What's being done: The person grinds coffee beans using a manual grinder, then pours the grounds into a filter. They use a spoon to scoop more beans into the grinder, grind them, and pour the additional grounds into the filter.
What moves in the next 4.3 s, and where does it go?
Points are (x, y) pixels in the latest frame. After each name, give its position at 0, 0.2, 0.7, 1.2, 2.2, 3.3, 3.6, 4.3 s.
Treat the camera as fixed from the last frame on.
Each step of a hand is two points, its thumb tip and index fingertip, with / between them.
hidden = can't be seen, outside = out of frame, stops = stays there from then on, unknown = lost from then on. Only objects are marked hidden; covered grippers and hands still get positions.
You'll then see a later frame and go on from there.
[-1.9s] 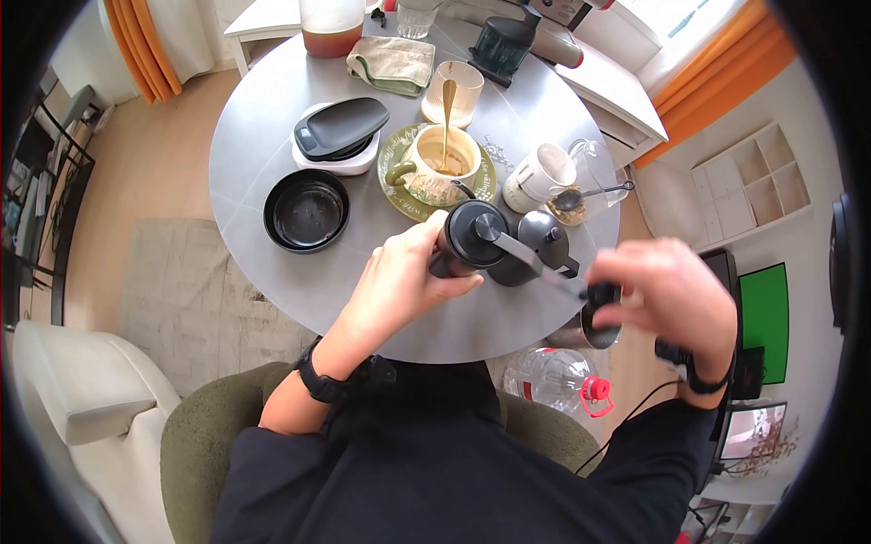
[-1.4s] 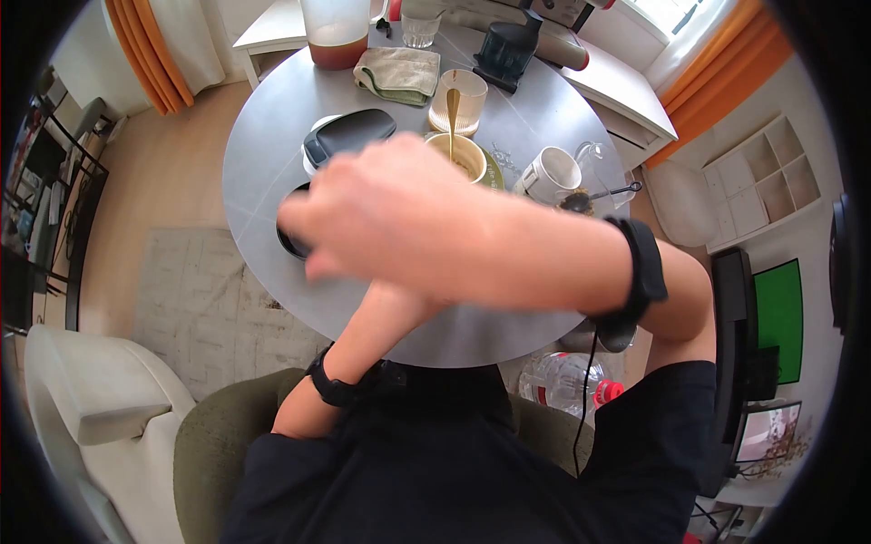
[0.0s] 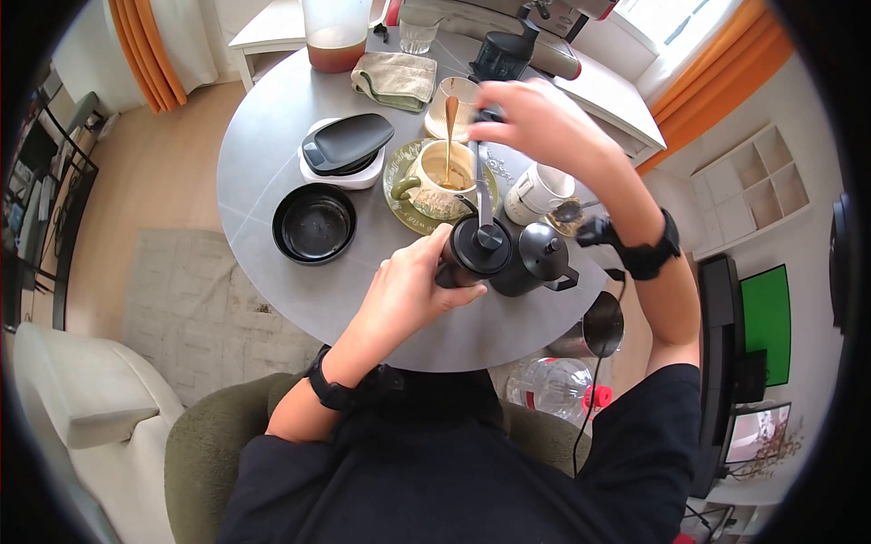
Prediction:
right hand: (471, 132)/(480, 106) (574, 214)/(584, 187) (428, 377)/(417, 360) (514, 151)/(515, 120) (438, 136)/(448, 110) (368, 164)/(376, 132) (538, 171)/(547, 145) (341, 264)/(336, 239)

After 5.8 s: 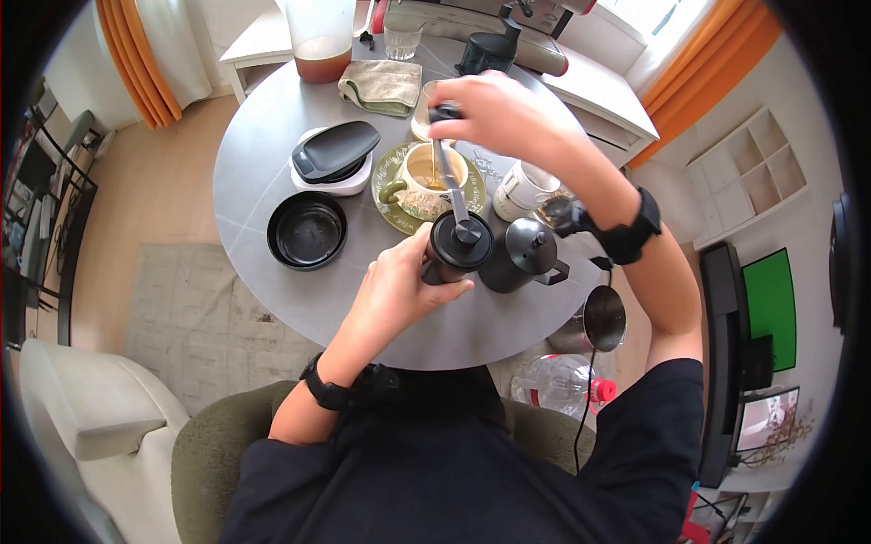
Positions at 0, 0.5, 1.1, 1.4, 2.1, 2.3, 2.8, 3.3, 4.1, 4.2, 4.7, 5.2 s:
black manual coffee grinder: (456, 248) (455, 246) (456, 247) (456, 245) (455, 247) (456, 246) (452, 245) (455, 247) (454, 249) (453, 249) (453, 245) (458, 223)
right hand: (430, 134)/(436, 106) (553, 390)/(544, 366) (384, 145)/(388, 114) (558, 207)/(565, 179) (354, 168)/(363, 138) (485, 145)/(494, 122) (466, 425)/(455, 391) (419, 134)/(431, 108) (311, 279)/(319, 244) (327, 188)/(341, 151) (570, 302)/(592, 263) (351, 335)/(313, 252)

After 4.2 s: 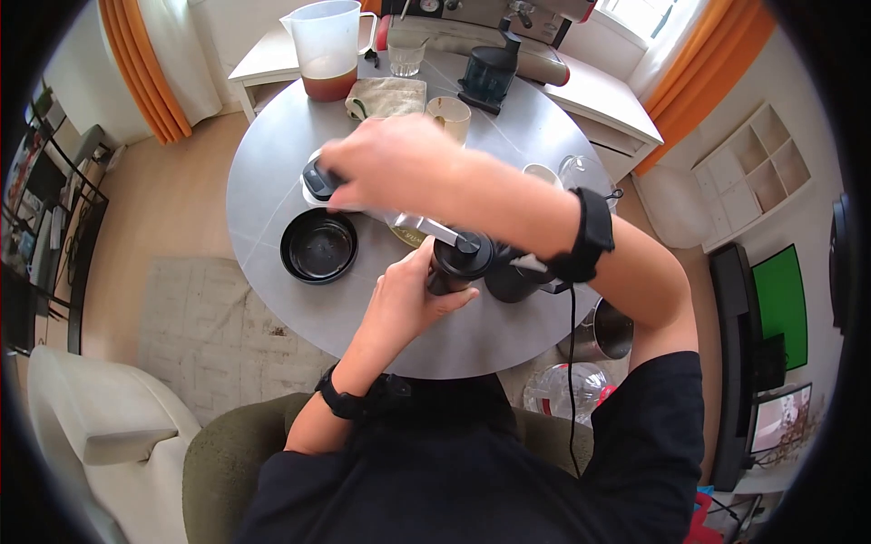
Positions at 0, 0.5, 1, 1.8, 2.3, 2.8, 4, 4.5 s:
black manual coffee grinder: (460, 261) (457, 257) (468, 239) (473, 237) (414, 227) (330, 144) (257, 153) (300, 121)
clear grinder catch jar: hidden hidden hidden (464, 308) (403, 313) (380, 232) (368, 152) (372, 210)
left hand: (471, 292)/(448, 253) (469, 295)/(453, 257) (476, 307)/(458, 261) (495, 271)/(479, 227) (447, 249)/(436, 209) (388, 151)/(354, 133) (294, 162)/(279, 159) (342, 125)/(335, 122)
right hand: (338, 205)/(351, 170) (573, 309)/(594, 271) (363, 343)/(327, 265) (422, 331)/(453, 243) (412, 333)/(384, 252) (333, 260)/(383, 204) (375, 172)/(376, 118) (355, 236)/(392, 188)

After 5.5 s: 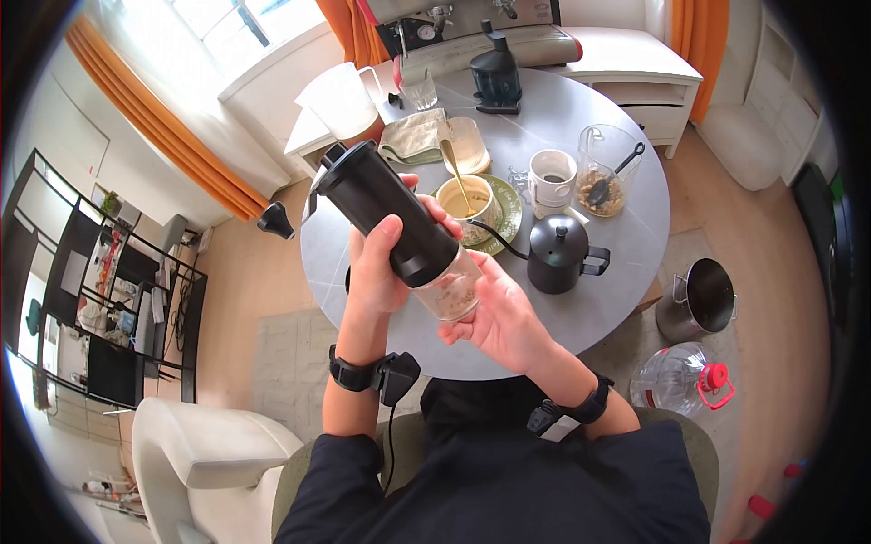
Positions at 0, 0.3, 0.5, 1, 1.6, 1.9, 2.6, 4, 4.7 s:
black manual coffee grinder: (388, 211) (387, 200) (341, 143) (363, 143) (375, 149) stops
clear grinder catch jar: (449, 288) (434, 286) (389, 194) (386, 174) (396, 179) stops
black oval scoop dish: (378, 209) (378, 209) (378, 209) (378, 209) (378, 209) (378, 209) (450, 164) (380, 206) (384, 202)
black gooseneck kettle: (558, 253) (558, 253) (558, 253) (558, 253) (558, 253) (558, 253) (557, 247) (558, 257) (652, 211)
left hand: (388, 217)/(416, 179) (381, 203)/(409, 170) (347, 134)/(354, 130) (376, 145)/(364, 141) (391, 152)/(375, 146) (386, 207)/(357, 184) (442, 199)/(426, 143) (383, 232)/(351, 202) (374, 262)/(358, 244)
right hand: (497, 253)/(444, 257) (474, 262)/(420, 282) (513, 351)/(481, 317) (636, 310)/(616, 288) (643, 278)/(633, 278) (645, 278)/(641, 279) (589, 268)/(593, 241) (588, 271)/(593, 284) (692, 221)/(696, 246)

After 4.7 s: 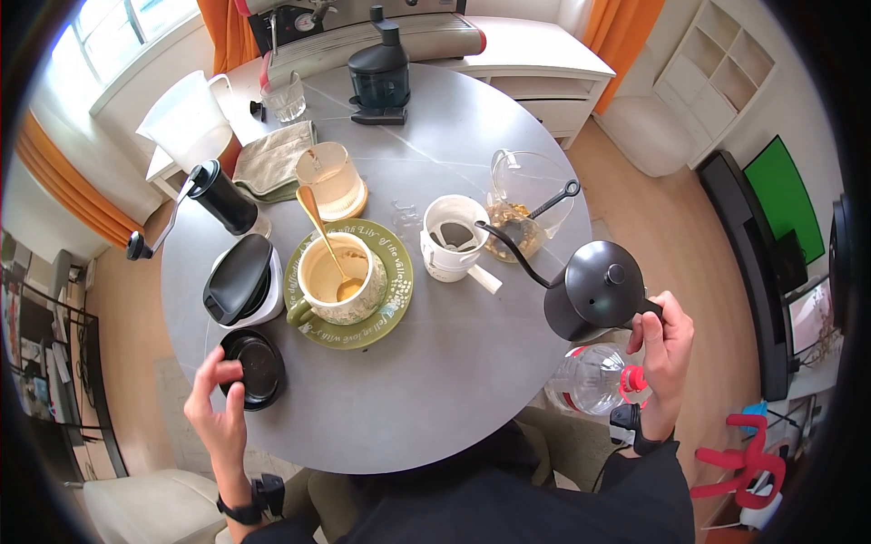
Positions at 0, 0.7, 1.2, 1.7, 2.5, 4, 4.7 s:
black gooseneck kettle: (595, 290) (600, 268) (601, 261) (582, 289) (466, 372) (457, 372) (457, 372)
white plastic coffee filter: (455, 227) (455, 227) (455, 227) (455, 227) (455, 227) (386, 197) (276, 231)
small white cup with straight handle: (448, 264) (448, 264) (448, 264) (448, 264) (448, 264) (425, 233) (356, 221)
left hand: (240, 378)/(216, 349) (246, 403)/(249, 396) (252, 399)/(253, 394) (290, 394)/(274, 362) (448, 275)/(448, 180) (400, 231)/(374, 128) (293, 267)/(252, 181)
right hand: (647, 309)/(642, 324) (651, 285)/(660, 299) (651, 281)/(664, 292) (637, 299)/(624, 313) (511, 380)/(523, 370) (446, 259)/(447, 274) (382, 250)/(411, 275)

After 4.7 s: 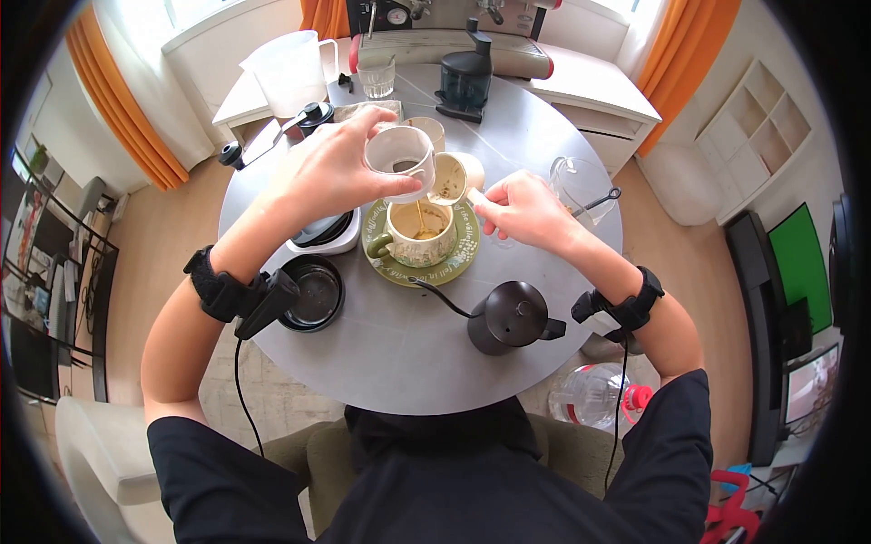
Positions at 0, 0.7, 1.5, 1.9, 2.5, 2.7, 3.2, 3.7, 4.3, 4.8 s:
black manual coffee grinder: (317, 121) (317, 121) (317, 121) (317, 121) (317, 121) (317, 121) (317, 121) (323, 137) stops
black gooseneck kettle: (510, 317) (510, 317) (510, 317) (510, 317) (510, 317) (510, 317) (513, 310) (527, 282) stops
white plastic coffee filter: (400, 160) (402, 190) (392, 181) (456, 151) (524, 200) stops
small white cup with straight handle: (453, 177) (451, 105) (452, 101) (508, 202) (510, 234) stops
left hand: (415, 185)/(388, 118) (413, 212)/(386, 153) (405, 191)/(370, 142) (469, 168)/(436, 107) (530, 226)/(523, 162) (532, 228)/(531, 164) (412, 166)/(385, 172) (340, 152)/(305, 134) (344, 140)/(324, 135) (344, 140)/(326, 137)
right hand: (474, 200)/(488, 227) (465, 117)/(474, 135) (469, 111)/(464, 126) (528, 226)/(520, 241) (533, 244)/(525, 262) (554, 262)/(547, 271) (550, 327)/(548, 325) (564, 303)/(563, 294) (588, 313)/(591, 306) (587, 318)/(590, 311)

